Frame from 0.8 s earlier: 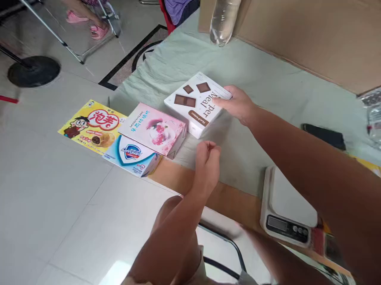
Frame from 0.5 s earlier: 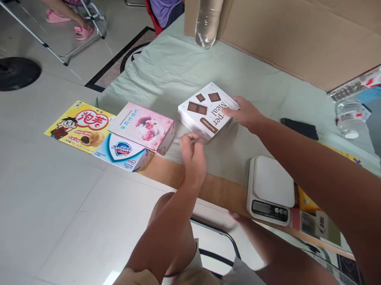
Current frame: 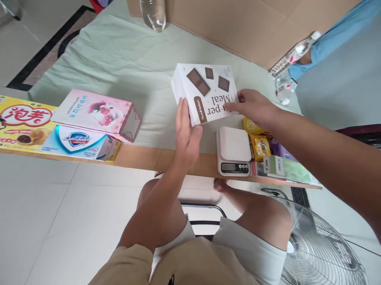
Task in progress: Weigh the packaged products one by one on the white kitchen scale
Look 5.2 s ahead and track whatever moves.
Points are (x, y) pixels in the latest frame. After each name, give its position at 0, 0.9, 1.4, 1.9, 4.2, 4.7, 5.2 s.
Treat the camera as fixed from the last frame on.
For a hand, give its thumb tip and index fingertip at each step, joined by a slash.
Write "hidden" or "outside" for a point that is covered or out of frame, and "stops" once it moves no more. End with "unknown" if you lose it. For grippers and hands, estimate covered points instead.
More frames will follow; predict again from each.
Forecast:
white Su-per Meal box: (205, 93) (239, 133) (243, 134) (244, 133) (291, 125) (297, 124) (305, 127)
left hand: (197, 125)/(191, 100) (210, 130)/(209, 123) unknown
right hand: (221, 108)/(229, 105) (270, 131)/(266, 135) (274, 141)/(266, 141) (271, 137)/(268, 146) (367, 151)/(356, 147) (374, 161)/(362, 157) (314, 173)/(319, 156)

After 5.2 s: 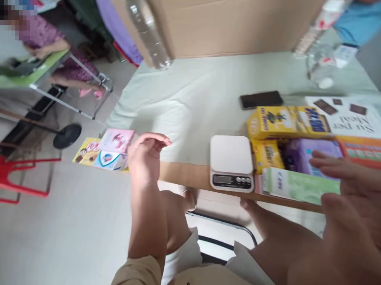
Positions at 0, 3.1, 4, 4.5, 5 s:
pink printed carton: (118, 140) (379, 82) outside outside outside
left hand: (158, 139)/(165, 140) outside outside (282, 81)/(313, 79) (73, 164)/(79, 167)
right hand: (277, 200)/(286, 175) outside unknown

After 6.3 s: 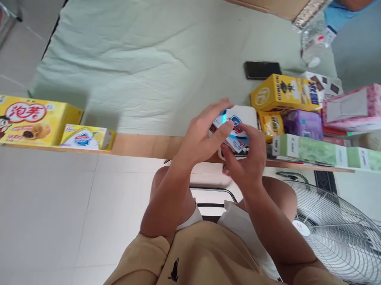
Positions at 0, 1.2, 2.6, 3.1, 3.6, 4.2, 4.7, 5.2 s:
blue and white soap box: (233, 131) (245, 120) (332, 68) (326, 78) stops
yellow and white soap box: (87, 138) (87, 138) (87, 138) (87, 138) (87, 138) (83, 145) (228, 126) (253, 120)
left hand: (232, 120)/(237, 108) (234, 111)/(234, 111) (326, 60)/(329, 53) (314, 67)/(328, 59) (161, 93)/(163, 104) outside/(14, 165) (205, 114)/(215, 122) (241, 110)/(241, 117)
right hand: (223, 145)/(237, 124) (239, 138)/(243, 125) unknown

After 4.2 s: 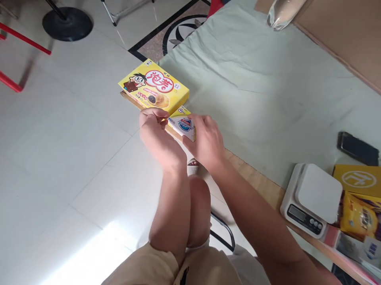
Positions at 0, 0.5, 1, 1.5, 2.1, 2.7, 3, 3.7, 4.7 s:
yellow and white soap box: (183, 124) (330, 190) (356, 198) (349, 193) outside outside outside outside outside
left hand: (147, 114)/(158, 121) (335, 173)/(329, 182) (359, 185)/(345, 188) (351, 187)/(347, 180) outside outside unknown
right hand: (188, 137)/(186, 119) (315, 197)/(330, 186) (331, 210)/(350, 199) (321, 202)/(337, 190) outside outside outside outside (186, 101)/(178, 85)

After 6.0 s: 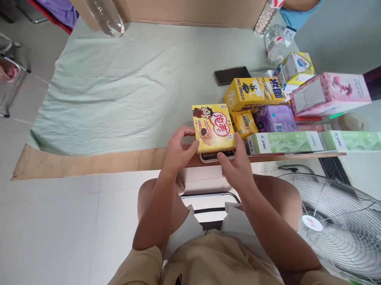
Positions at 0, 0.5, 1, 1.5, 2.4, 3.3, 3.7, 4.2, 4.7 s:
yellow cream puff box: (213, 127) (216, 130) (212, 128) (223, 92) (272, 77) stops
green and white toothpaste box: (287, 142) (287, 142) (287, 142) (287, 142) (287, 142) (235, 109) (210, 122) (216, 124) (216, 124)
left hand: (199, 142)/(196, 137) (202, 137)/(198, 130) (208, 131)/(194, 127) (232, 94)/(207, 98) (280, 143)/(275, 118) (212, 145)/(193, 110) (208, 140)/(189, 128) (202, 142)/(199, 132) (208, 138)/(206, 128)
right hand: (217, 157)/(233, 131) (223, 171)/(236, 143) (218, 168)/(221, 147) (320, 125)/(316, 103) (374, 123)/(366, 100) (280, 139)/(271, 114) (211, 154)/(209, 134) (216, 154)/(216, 132) (213, 153)/(212, 133)

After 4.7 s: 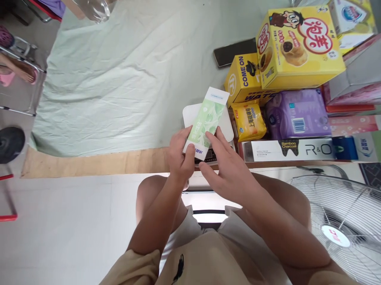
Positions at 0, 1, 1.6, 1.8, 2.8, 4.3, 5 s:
green and white toothpaste box: (207, 123) (134, 134) stops
silver and black R&O toothpaste box: (289, 150) (289, 150) (289, 150) (288, 149) (210, 136) (206, 120) (189, 117)
right hand: (200, 161)/(204, 133) (129, 164)/(139, 146) (197, 183)/(184, 167) (329, 155)/(315, 137) (223, 153)/(214, 142) (208, 141)/(212, 120) (192, 148)/(184, 129)

